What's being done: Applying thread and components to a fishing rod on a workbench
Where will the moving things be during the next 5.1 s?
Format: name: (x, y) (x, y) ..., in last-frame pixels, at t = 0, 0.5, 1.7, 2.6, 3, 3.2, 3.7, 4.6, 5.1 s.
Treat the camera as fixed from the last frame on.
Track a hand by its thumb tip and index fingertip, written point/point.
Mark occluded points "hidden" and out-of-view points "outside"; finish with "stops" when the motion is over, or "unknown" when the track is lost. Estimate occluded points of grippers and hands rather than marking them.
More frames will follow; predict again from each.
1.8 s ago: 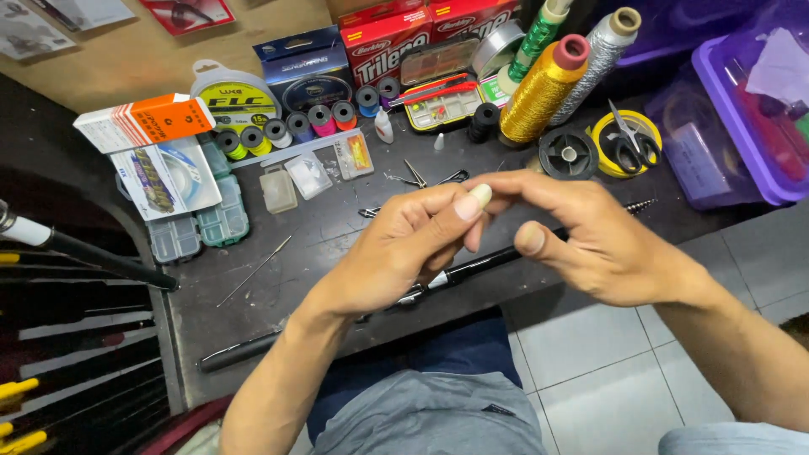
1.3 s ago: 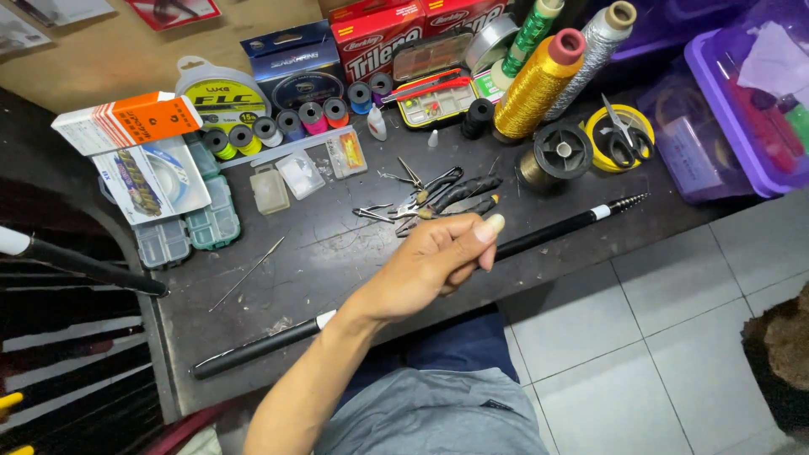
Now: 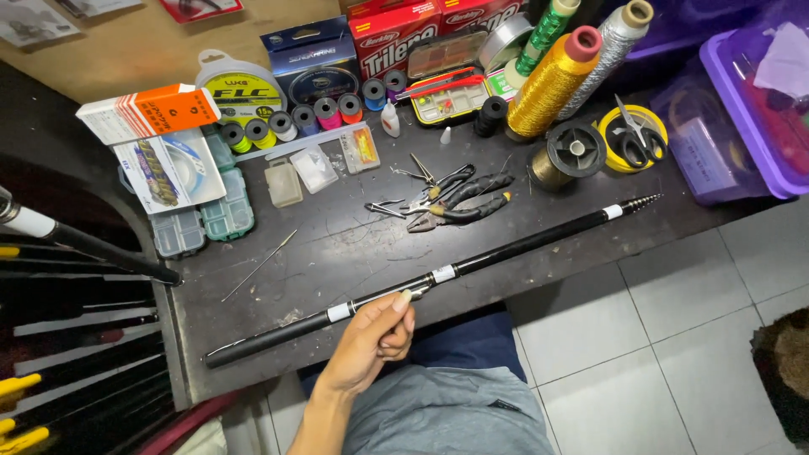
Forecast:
left hand: (405, 299)/(408, 329) (370, 345)/(376, 372) (416, 353)/(408, 370) (431, 361)/(424, 362) (466, 361)/(454, 298) (449, 350)/(448, 356) (329, 383)/(330, 392) (297, 368)/(293, 380) (350, 352)/(342, 364)

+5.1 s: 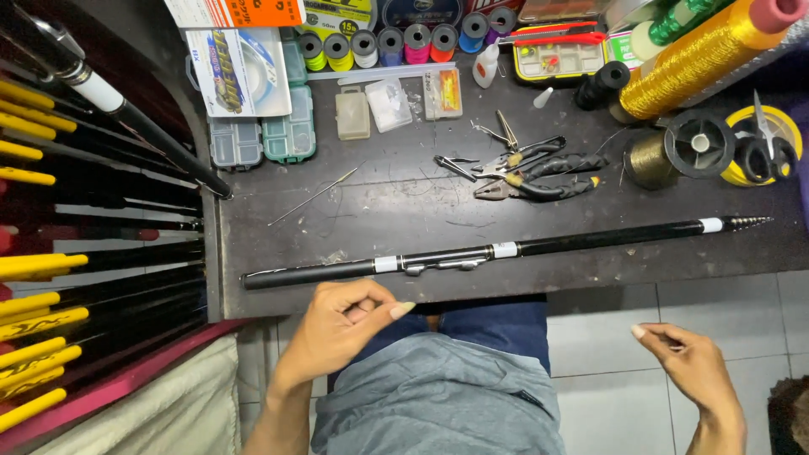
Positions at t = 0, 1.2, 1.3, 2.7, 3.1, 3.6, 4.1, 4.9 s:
black telescopic fishing rod: (516, 249) (514, 248) (515, 248) (481, 284) (471, 224) (563, 180) (618, 142) (645, 119)
thin dark thread: hidden hidden hidden (602, 330) (573, 316) (567, 288) (594, 270) (483, 306)
left hand: (406, 307)/(394, 317) (397, 274)/(382, 259) (399, 281)/(382, 252) (337, 336)/(328, 316) (359, 335)/(352, 315) (431, 332)/(423, 308) (462, 318)/(451, 286) (475, 313)/(442, 264)
right hand: (637, 330)/(636, 332) (558, 292)/(552, 291) (570, 290)/(562, 289) (639, 347)/(629, 338) (599, 329)/(594, 319) (599, 318)/(601, 298) (638, 295)/(655, 272) (490, 309)/(494, 303)

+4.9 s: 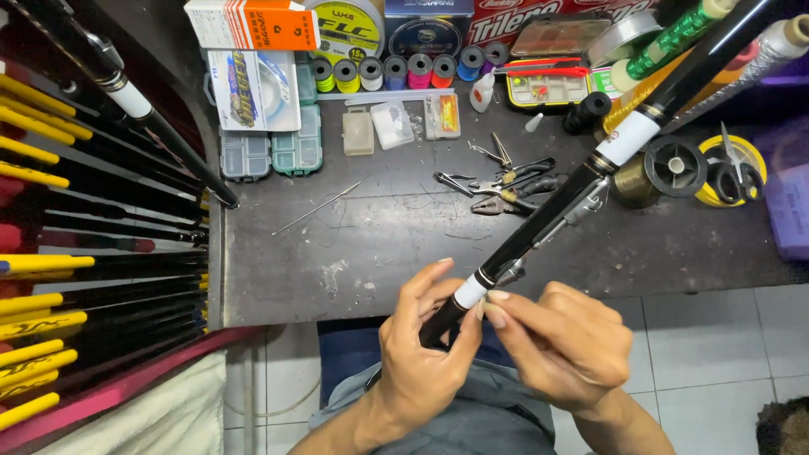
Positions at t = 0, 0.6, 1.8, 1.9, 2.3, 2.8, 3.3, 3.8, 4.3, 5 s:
black telescopic fishing rod: (627, 139) (637, 146) (618, 135) (611, 133) (604, 128) (612, 126) (629, 137) (606, 123) (623, 131) (648, 138)
left hand: (479, 310)/(448, 263) (479, 308)/(462, 277) (472, 294)/(475, 265) (471, 295)/(474, 267) (465, 295)/(477, 271) (472, 297)/(477, 273) (481, 310)/(482, 278) (471, 310)/(477, 278) (475, 314)/(492, 295) (451, 307)/(463, 262)
right hand: (494, 303)/(498, 297) (492, 298)/(497, 295) (512, 327)/(540, 286) (513, 331)/(544, 286) (501, 326)/(535, 242) (541, 315)/(553, 248) (541, 324)/(555, 257) (496, 332)/(521, 248) (501, 309)/(496, 284) (489, 291)/(490, 260)

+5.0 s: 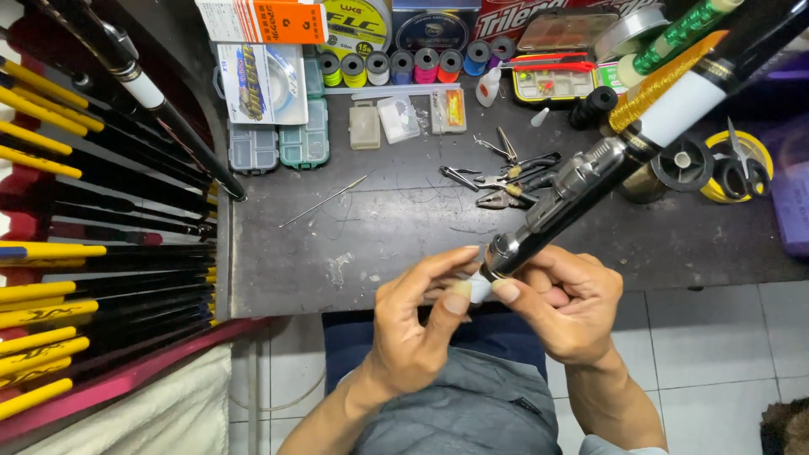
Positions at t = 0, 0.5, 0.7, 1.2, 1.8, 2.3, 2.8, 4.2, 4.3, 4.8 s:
black telescopic fishing rod: (657, 129) (639, 110) (630, 101) (620, 99) (619, 99) (620, 99) (619, 99) (639, 116) (640, 117) (652, 123)
thin dark thread: hidden hidden hidden (500, 261) (496, 266) (493, 268) (493, 268) (505, 282) (507, 279) (511, 284)
left hand: (460, 296)/(472, 252) (464, 279)/(464, 268) (461, 275)/(463, 262) (464, 267)/(463, 255) (462, 267)/(464, 254) (465, 270)/(465, 260) (462, 270)/(466, 260) (469, 267)/(475, 261) stops
right hand: (497, 282)/(498, 251) (490, 270)/(494, 248) (489, 264)/(495, 242) (516, 264)/(508, 268) (504, 281)/(507, 265) (503, 279)/(507, 270) (503, 277)/(503, 268) (520, 292)/(518, 291) (523, 287)/(522, 287) (526, 294)/(521, 290)

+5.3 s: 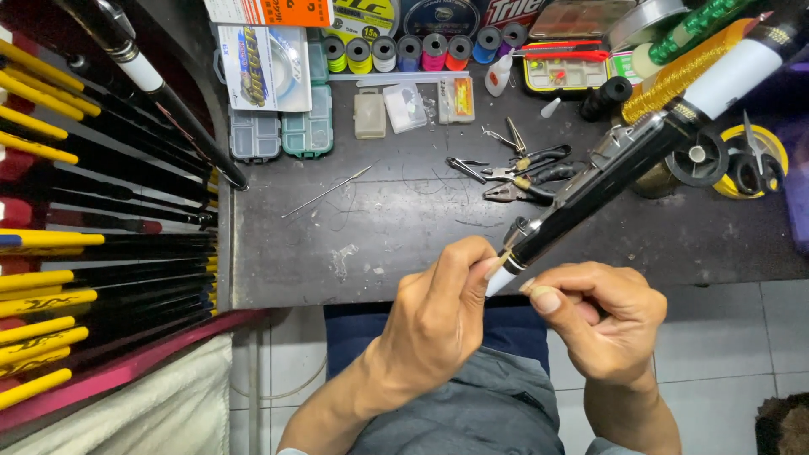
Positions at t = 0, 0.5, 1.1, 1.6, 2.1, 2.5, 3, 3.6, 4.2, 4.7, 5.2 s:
black telescopic fishing rod: (680, 116) (685, 124) (684, 126) (679, 123) (689, 128) (690, 135) (683, 143) (680, 143) (670, 127) (669, 114) (652, 81)
thin dark thread: (523, 281) (526, 282) (524, 287) (524, 288) (526, 288) hidden hidden hidden hidden hidden (532, 265)
left hand: (485, 268)/(489, 258) (489, 268)/(492, 259) (485, 258)/(491, 260) (484, 253)/(490, 258) (491, 252)/(490, 263) (498, 253)/(497, 264) (499, 260)/(502, 274) (502, 251)/(512, 268) (476, 286)/(461, 247) (470, 265)/(482, 251) (483, 280)/(472, 245)
right hand: (538, 291)/(533, 290) (541, 292)/(537, 285) (539, 297)/(534, 295) (538, 302)/(535, 294) (540, 298)/(536, 290) (544, 294)/(573, 240) (523, 295)/(537, 228) (521, 281)/(532, 231) (516, 249)/(534, 202) (518, 260)/(540, 202) (560, 273)/(558, 276)

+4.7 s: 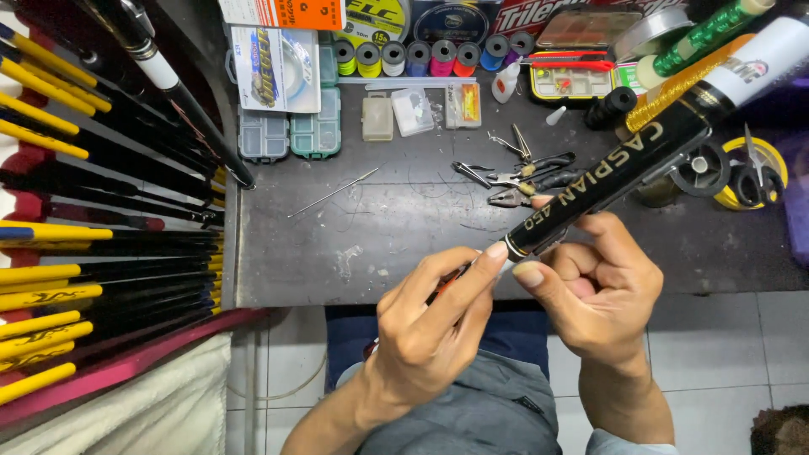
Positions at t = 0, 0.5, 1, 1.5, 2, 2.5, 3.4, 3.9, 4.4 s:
black telescopic fishing rod: (683, 121) (668, 89) (666, 90) (655, 95) (656, 99) (644, 94) (659, 105) (665, 111) (674, 117)
thin dark thread: hidden (541, 267) (539, 271) (536, 277) (534, 285) stops
left hand: (482, 265)/(497, 251) (495, 280)/(487, 245) (498, 289)/(489, 242) (496, 294)/(491, 247) (501, 287)/(488, 250) (499, 283)/(485, 247) (504, 299)/(501, 253) (520, 323)/(510, 260) (498, 302)/(509, 254)
right hand: (528, 262)/(551, 205) (569, 276)/(566, 279) (568, 277)/(568, 286) (563, 282)/(563, 294) (561, 293)/(561, 301) (557, 296)/(555, 304) (554, 283)/(555, 292) (548, 287)/(549, 295) (560, 288)/(561, 299)

